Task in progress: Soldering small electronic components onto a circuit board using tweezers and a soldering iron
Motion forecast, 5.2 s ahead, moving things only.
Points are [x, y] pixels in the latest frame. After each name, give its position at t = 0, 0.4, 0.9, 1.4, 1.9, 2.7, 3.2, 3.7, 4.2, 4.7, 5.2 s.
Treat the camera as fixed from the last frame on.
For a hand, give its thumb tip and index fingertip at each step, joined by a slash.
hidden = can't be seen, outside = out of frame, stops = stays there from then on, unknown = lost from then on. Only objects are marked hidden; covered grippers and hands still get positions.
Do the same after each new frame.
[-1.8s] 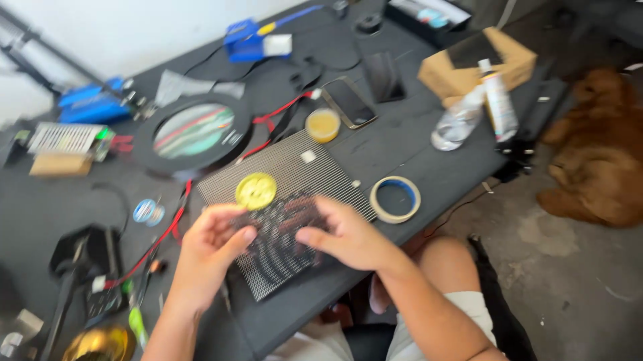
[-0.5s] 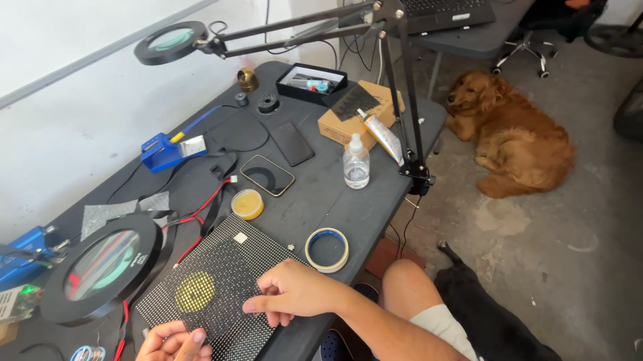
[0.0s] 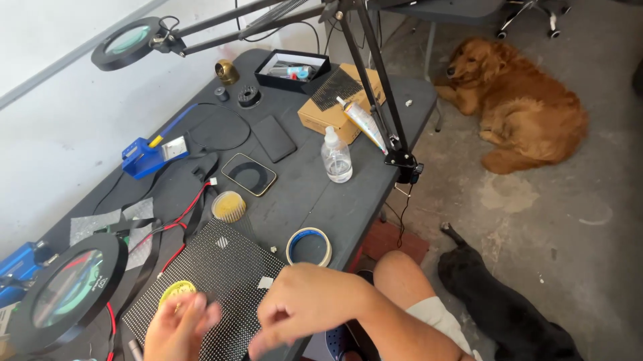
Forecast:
black plastic mesh cover: [217, 253] [227, 129] [327, 89] [331, 92] stops
dark pen-shaped electric screwdriver: [136, 351] [136, 351] [136, 351] [136, 351] [136, 351] [136, 351] outside outside [158, 336] [170, 303] [150, 307]
left hand: [200, 301]/[196, 297] [260, 142]/[256, 142] [304, 95]/[301, 96] [258, 203]/[259, 205] [207, 346]/[200, 327] outside outside unknown
right hand: [253, 348]/[283, 340] [291, 330]/[285, 333] [304, 293]/[303, 287] [286, 312]/[278, 302] [225, 354]/[224, 326] [228, 341]/[209, 302] [240, 303]/[232, 271] [230, 301]/[238, 267] [232, 314]/[241, 280] [195, 343]/[197, 298] [184, 324]/[186, 313]

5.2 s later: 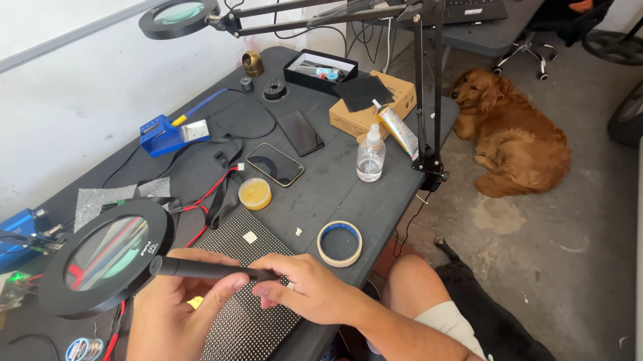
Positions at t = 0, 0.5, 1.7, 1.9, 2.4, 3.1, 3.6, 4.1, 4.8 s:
dark pen-shaped electric screwdriver: [215, 271] [221, 261] [215, 264] [211, 260] [180, 261] [185, 253] [183, 254] [184, 253] [198, 264]
left hand: [240, 280]/[232, 267] [249, 284]/[168, 211] [247, 276]/[166, 219] [239, 271]/[178, 225] [203, 267]/[162, 210] [203, 268]/[179, 224] [202, 267]/[178, 224] [203, 268]/[178, 224] [209, 275]/[192, 233]
right hand: [256, 288]/[249, 280] [256, 287]/[254, 300] [265, 281]/[252, 285] [268, 275]/[255, 264] [253, 304]/[249, 280] [261, 330]/[248, 294] [259, 328]/[247, 294] [260, 328]/[249, 293] [266, 331]/[255, 293]

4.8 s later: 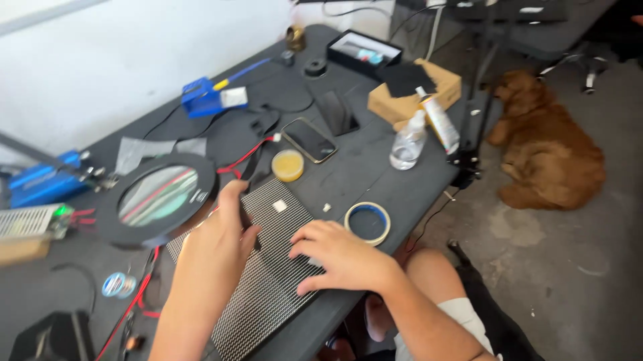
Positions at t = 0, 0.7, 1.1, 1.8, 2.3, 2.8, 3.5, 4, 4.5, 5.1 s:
left hand: [255, 233]/[244, 190] [259, 232]/[243, 192] [258, 233]/[240, 192] [258, 233]/[241, 191] [259, 234]/[241, 191] [260, 234]/[244, 190] [262, 234]/[246, 189] [262, 236]/[245, 187] [245, 235]/[236, 190] [251, 247]/[242, 206]
right hand: [299, 294]/[291, 258] [304, 294]/[298, 259] [304, 294]/[299, 260] [304, 294]/[298, 259] [304, 294]/[298, 258] [303, 294]/[297, 259] [303, 294]/[296, 258] [300, 295]/[293, 258] [286, 293]/[278, 259] [285, 293]/[276, 261]

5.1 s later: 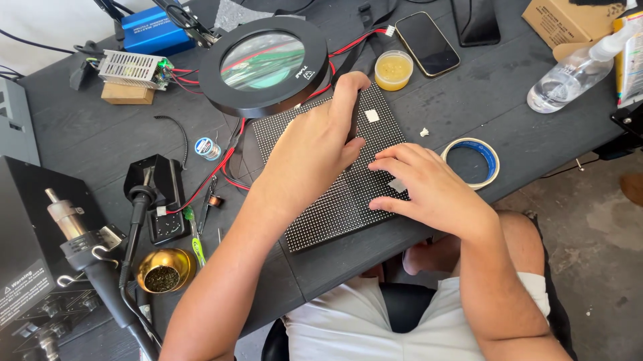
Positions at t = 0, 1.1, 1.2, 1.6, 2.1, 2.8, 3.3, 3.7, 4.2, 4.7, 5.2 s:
dark pen-shaped electric screwdriver: [353, 122] [356, 130] [356, 133] stops
left hand: [355, 146]/[362, 95] [358, 146]/[364, 87] [361, 147]/[362, 96] [365, 149]/[359, 107] [365, 154]/[357, 105] stops
right hand: [371, 206]/[369, 170] [372, 209]/[374, 171] [375, 211]/[378, 173] [384, 216]/[385, 175] [385, 217]/[386, 175] [386, 217]/[387, 176] [386, 218]/[388, 176] [386, 218]/[389, 177] [386, 218]/[387, 176] [373, 230]/[371, 187] [366, 236]/[362, 192]

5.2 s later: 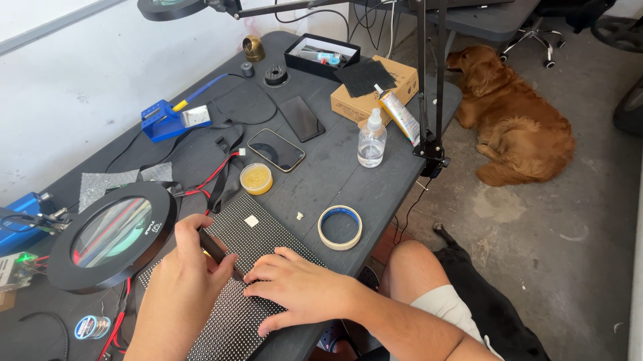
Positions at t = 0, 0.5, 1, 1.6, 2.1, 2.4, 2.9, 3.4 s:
left hand: [231, 263]/[208, 227] [230, 263]/[206, 228] [230, 264]/[206, 228] [228, 265]/[202, 230] [234, 269]/[209, 231] [236, 270]/[212, 232] [224, 269]/[207, 232] [220, 274]/[207, 240]
right hand: [260, 335]/[247, 294] [261, 338]/[247, 295] [261, 339]/[247, 296] [261, 341]/[246, 300] [263, 343]/[247, 301] [260, 333]/[247, 294] [266, 281]/[256, 263] [268, 311]/[250, 273]

